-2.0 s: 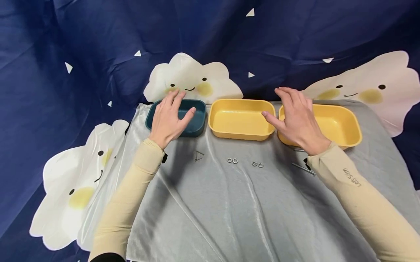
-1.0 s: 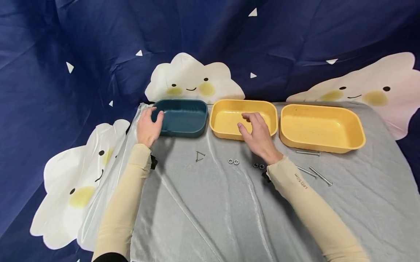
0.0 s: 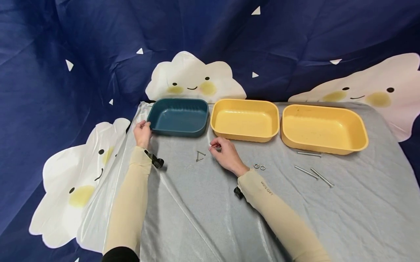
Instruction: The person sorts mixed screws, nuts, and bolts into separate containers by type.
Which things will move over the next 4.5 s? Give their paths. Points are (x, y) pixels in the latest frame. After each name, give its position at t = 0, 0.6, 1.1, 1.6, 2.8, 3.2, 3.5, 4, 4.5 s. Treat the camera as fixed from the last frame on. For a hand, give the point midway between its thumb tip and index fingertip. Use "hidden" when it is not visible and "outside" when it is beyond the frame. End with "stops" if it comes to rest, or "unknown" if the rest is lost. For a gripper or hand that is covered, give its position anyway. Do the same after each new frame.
small dark screw: (201, 153) (201, 153) (201, 153) (201, 153) (201, 153) (203, 151) (204, 149) (205, 144) (201, 134)
right hand: (215, 145) (209, 151) (208, 153) (208, 154) (210, 157) (212, 154) (213, 152) (214, 146) (211, 136)

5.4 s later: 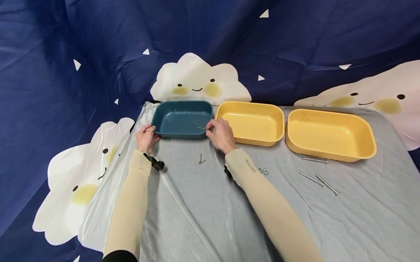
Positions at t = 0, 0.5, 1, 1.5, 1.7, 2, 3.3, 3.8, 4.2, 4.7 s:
small dark screw: (202, 128) (199, 129) (199, 128) (190, 116) stops
right hand: (212, 130) (209, 130) (207, 129) (210, 128) (211, 126) (214, 124) (208, 152) (208, 160) stops

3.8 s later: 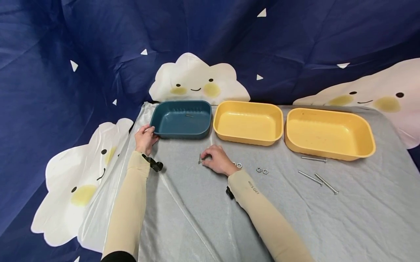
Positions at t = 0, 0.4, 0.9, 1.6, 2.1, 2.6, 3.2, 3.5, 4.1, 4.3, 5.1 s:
small dark screw: (202, 162) (202, 162) (202, 162) (203, 162) (203, 162) (203, 162) (203, 160) (203, 156) (202, 147) (201, 142) (202, 130)
right hand: (207, 160) (207, 162) (207, 162) (208, 163) (208, 162) (208, 162) (208, 159) (209, 156) (208, 147) (208, 143) (209, 131)

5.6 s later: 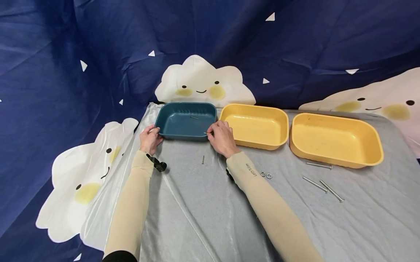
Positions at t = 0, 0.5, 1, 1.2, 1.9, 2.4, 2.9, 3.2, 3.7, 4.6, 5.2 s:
right hand: (213, 134) (211, 131) (214, 130) (215, 129) (213, 127) (209, 138) (207, 152) (207, 157) (208, 157) (211, 161) (213, 163)

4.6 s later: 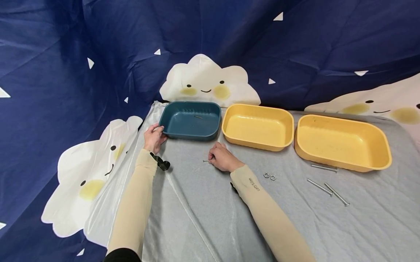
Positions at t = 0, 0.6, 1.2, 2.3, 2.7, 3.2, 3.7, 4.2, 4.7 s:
small dark screw: (206, 161) (206, 162) (206, 165) (203, 154) (204, 147) (207, 135) (210, 131) (208, 132) (203, 133)
right hand: (214, 161) (216, 163) (217, 167) (214, 156) (214, 149) (216, 138) (219, 134) stops

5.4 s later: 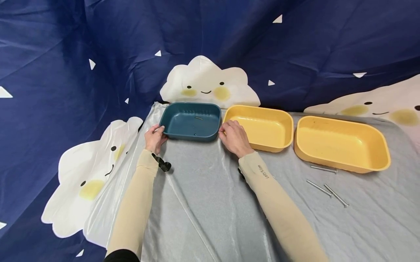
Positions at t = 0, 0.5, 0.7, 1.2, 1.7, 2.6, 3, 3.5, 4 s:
left hand: (168, 125) (167, 124) (167, 122) (188, 113) (208, 115) (231, 136) stops
right hand: (226, 133) (232, 132) (237, 131) (254, 128) (277, 129) (298, 146) (293, 147) (293, 148) (289, 149)

